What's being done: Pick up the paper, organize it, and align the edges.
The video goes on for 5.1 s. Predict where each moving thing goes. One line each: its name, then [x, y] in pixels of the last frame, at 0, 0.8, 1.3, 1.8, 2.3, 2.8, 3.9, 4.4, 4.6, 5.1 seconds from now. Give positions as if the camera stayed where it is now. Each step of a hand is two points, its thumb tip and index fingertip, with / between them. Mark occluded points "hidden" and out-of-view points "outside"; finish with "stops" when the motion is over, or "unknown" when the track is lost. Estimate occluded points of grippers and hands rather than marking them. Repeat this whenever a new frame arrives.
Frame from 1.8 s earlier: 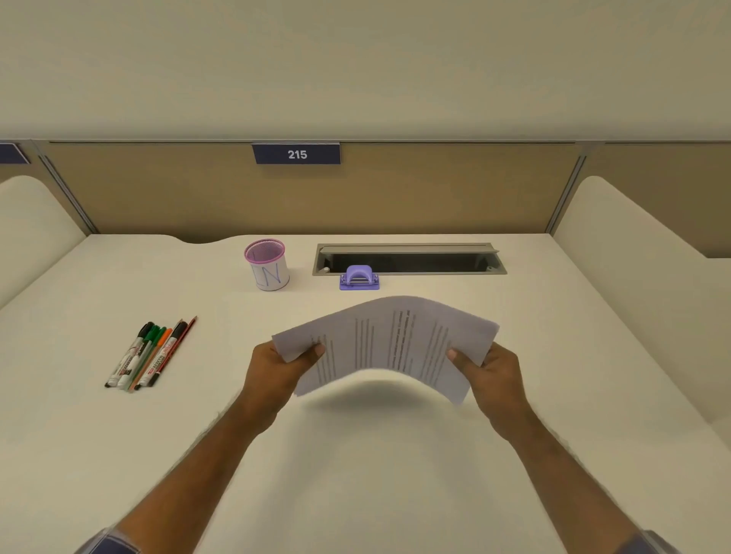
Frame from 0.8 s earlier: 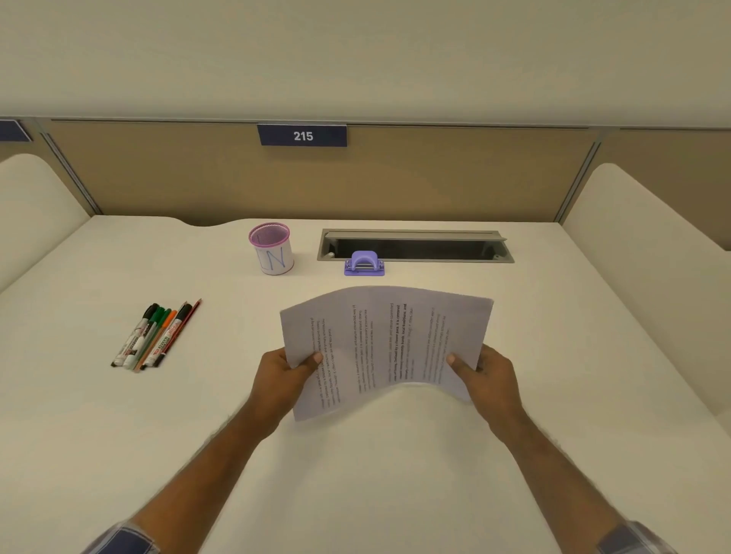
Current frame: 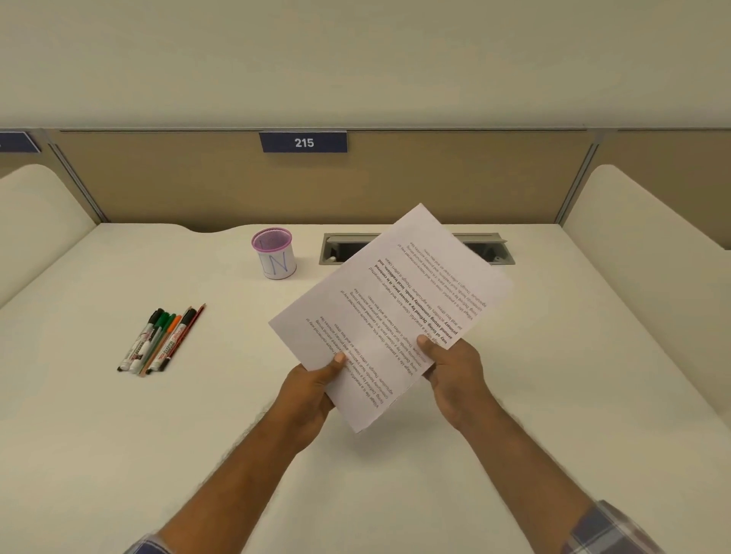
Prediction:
stack of printed paper: [388, 314] [388, 322] [392, 307] [394, 324] [395, 325] [396, 334] [383, 305] [386, 344] [382, 358] [388, 331]
left hand: [346, 357]/[341, 340] [331, 298]/[344, 287] [342, 302]/[354, 296] [351, 314]/[361, 311] [348, 339]/[359, 333] [346, 345]/[360, 340] [320, 330]/[331, 321] [298, 317]/[302, 309] [309, 331]/[315, 320] [326, 332]/[328, 324]
right hand: [418, 340]/[419, 320] [429, 325]/[419, 309] [431, 313]/[428, 307] [436, 323]/[430, 311] [437, 343]/[429, 332] [432, 358]/[425, 348] [436, 347]/[434, 329] [458, 349]/[448, 332] [454, 357]/[443, 342] [453, 353]/[451, 336]

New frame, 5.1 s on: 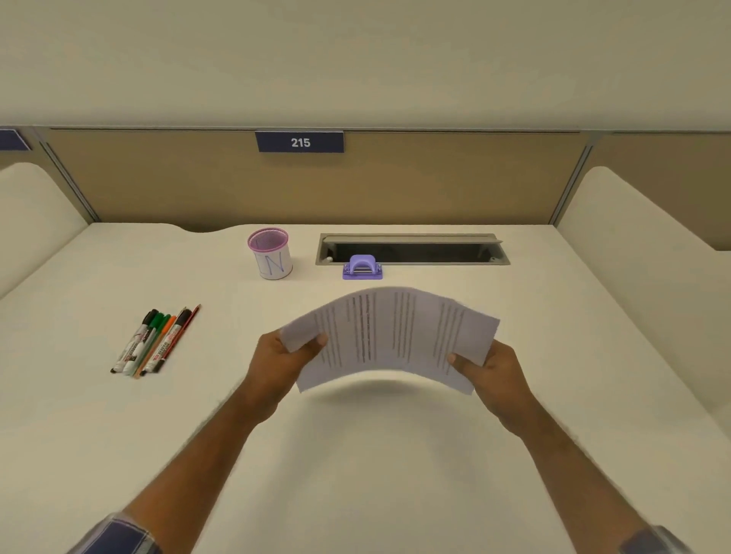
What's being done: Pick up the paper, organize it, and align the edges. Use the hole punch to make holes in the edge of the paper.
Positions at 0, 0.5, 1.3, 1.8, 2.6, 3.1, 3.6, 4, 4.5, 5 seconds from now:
stack of printed paper: [386, 331] [388, 340] [391, 345] [361, 327] [402, 343] [385, 367] [403, 358] [423, 348] stops
left hand: [324, 332]/[326, 324] [328, 353]/[331, 345] [321, 362]/[326, 356] [318, 354]/[316, 342] [318, 362]/[331, 360] [361, 345]/[364, 340] [377, 328]/[380, 328] [361, 323]/[351, 318] [358, 280]/[353, 272] [358, 269]/[359, 258]
right hand: [450, 353]/[449, 336] [447, 363]/[448, 349] [447, 371]/[451, 357] [446, 345]/[452, 348] [435, 358]/[430, 337] [424, 380]/[416, 360] [432, 361]/[428, 349] [448, 352]/[444, 344] stops

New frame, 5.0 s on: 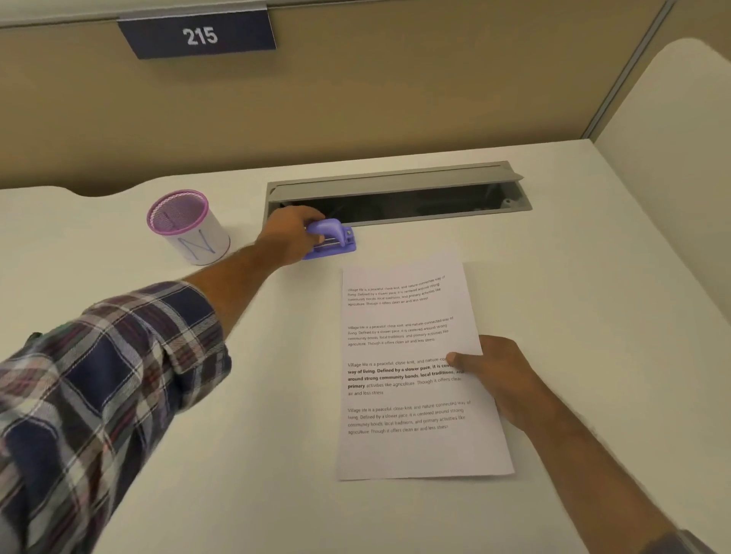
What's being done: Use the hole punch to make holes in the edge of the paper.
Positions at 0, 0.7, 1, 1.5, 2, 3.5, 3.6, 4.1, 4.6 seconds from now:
stack of printed paper: [413, 359] [422, 378] [426, 406] [422, 440] [409, 435] [385, 439] stops
purple hole punch: [329, 238] [301, 360] [295, 426] [301, 454] [296, 457] [304, 459] stops
left hand: [320, 239]/[320, 221] [297, 351]/[291, 361] [294, 405]/[290, 422] [300, 421]/[301, 436] [293, 419]/[292, 433] [300, 355]/[282, 345] [299, 356]/[282, 345] stops
right hand: [448, 359]/[443, 345] [456, 380]/[451, 363] [462, 413]/[456, 392] [462, 444]/[456, 421] [446, 442]/[441, 418] [422, 442]/[418, 420] stops

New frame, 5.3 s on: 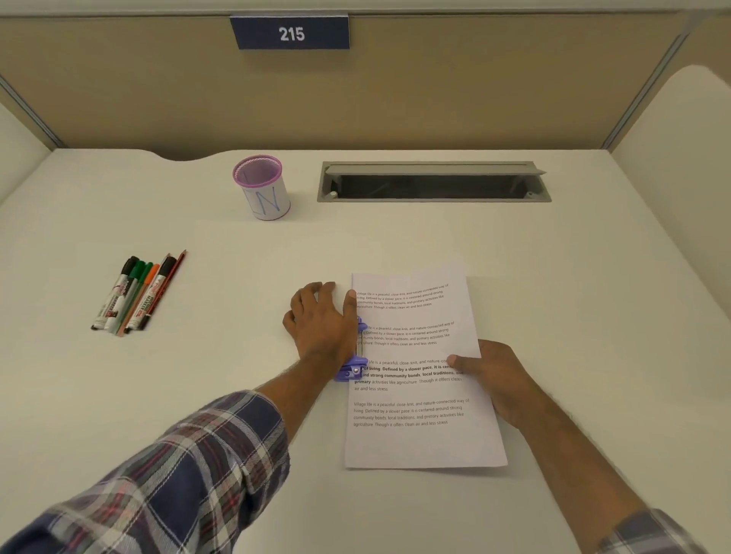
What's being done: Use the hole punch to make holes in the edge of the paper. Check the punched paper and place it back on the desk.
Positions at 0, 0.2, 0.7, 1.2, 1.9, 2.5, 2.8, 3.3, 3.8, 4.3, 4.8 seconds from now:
stack of printed paper: [417, 358] [418, 358] [437, 364] [484, 357] [548, 257] [534, 311] [530, 312] [503, 291] [495, 272] [537, 290] [544, 310]
purple hole punch: [354, 356] [353, 354] [353, 354] [361, 362] [453, 419] stops
left hand: [348, 293]/[333, 287] [351, 283]/[338, 290] [342, 343]/[331, 336] [351, 318]/[336, 308] [465, 248]/[480, 239] [474, 284]/[485, 276] [466, 313]/[481, 306] [447, 308]/[454, 301] [460, 307]/[453, 286] [405, 298]/[413, 297] [443, 262]/[436, 248]
right hand: [448, 362]/[444, 351] [449, 364]/[444, 350] [469, 371]/[464, 357] [522, 364]/[514, 344] [598, 292]/[595, 275] [585, 310]/[588, 301] [577, 329]/[578, 315] [572, 346]/[582, 322] [566, 344]/[552, 312] [613, 335]/[608, 304] [660, 317]/[631, 290]

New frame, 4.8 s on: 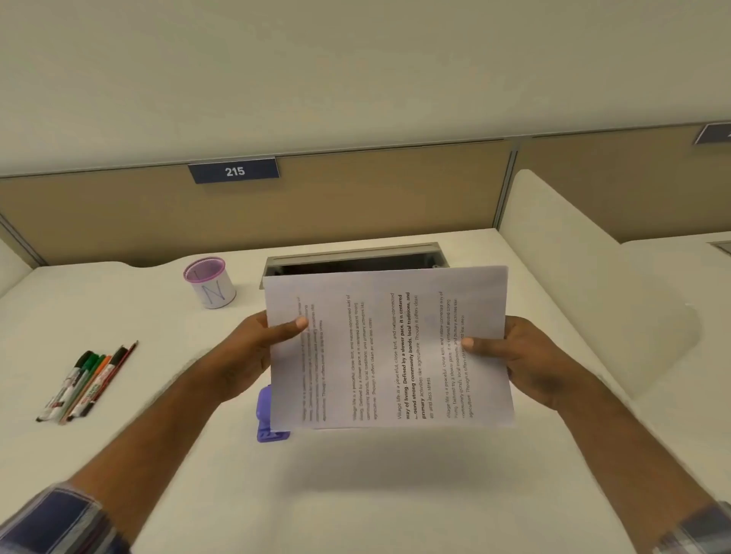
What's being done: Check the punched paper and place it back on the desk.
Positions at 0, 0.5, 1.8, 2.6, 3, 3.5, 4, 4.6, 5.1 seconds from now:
stack of printed paper: [389, 348] [404, 335] [399, 382] [396, 360] [371, 349] [351, 344] [365, 367] [428, 347] [480, 315]
left hand: [306, 319]/[316, 312] [333, 342]/[331, 326] [335, 408]/[325, 391] [320, 376]/[278, 366] [355, 392]/[360, 382] [316, 383]/[325, 379] [324, 395]/[335, 391] [374, 355]/[385, 358] [432, 323]/[440, 324]
right hand: [463, 343]/[452, 327] [478, 353]/[476, 341] [463, 415]/[459, 401] [433, 416]/[432, 394] [388, 418]/[397, 389] [440, 394]/[436, 390] [423, 385]/[419, 382] [480, 357]/[476, 355] [526, 317]/[524, 316]

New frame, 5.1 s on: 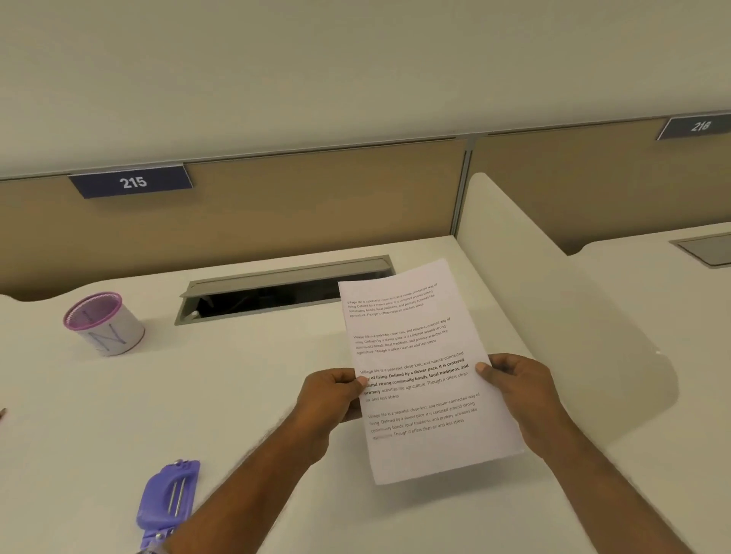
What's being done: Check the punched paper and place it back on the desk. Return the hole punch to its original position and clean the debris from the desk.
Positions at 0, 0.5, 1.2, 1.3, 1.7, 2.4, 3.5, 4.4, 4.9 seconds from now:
stack of printed paper: [423, 368] [440, 343] [458, 356] [459, 356] [459, 355] stops
purple hole punch: [168, 503] [168, 503] [168, 503] [168, 503] [168, 503] [168, 503] [189, 496] [215, 474] [259, 447]
left hand: [365, 380]/[376, 381] [392, 355]/[383, 348] [411, 357]/[404, 352] [412, 355]/[405, 351] [418, 360]/[405, 353] [291, 412]/[284, 394] [142, 480]/[134, 438] [140, 480]/[137, 437] [150, 467]/[150, 427]
right hand: [478, 366]/[475, 366] [488, 335]/[487, 332] [502, 351]/[500, 349] [503, 350]/[503, 349] [494, 346]/[513, 348] [395, 395]/[416, 365] outside/[166, 452] [149, 529]/[193, 451] [195, 478]/[243, 443]

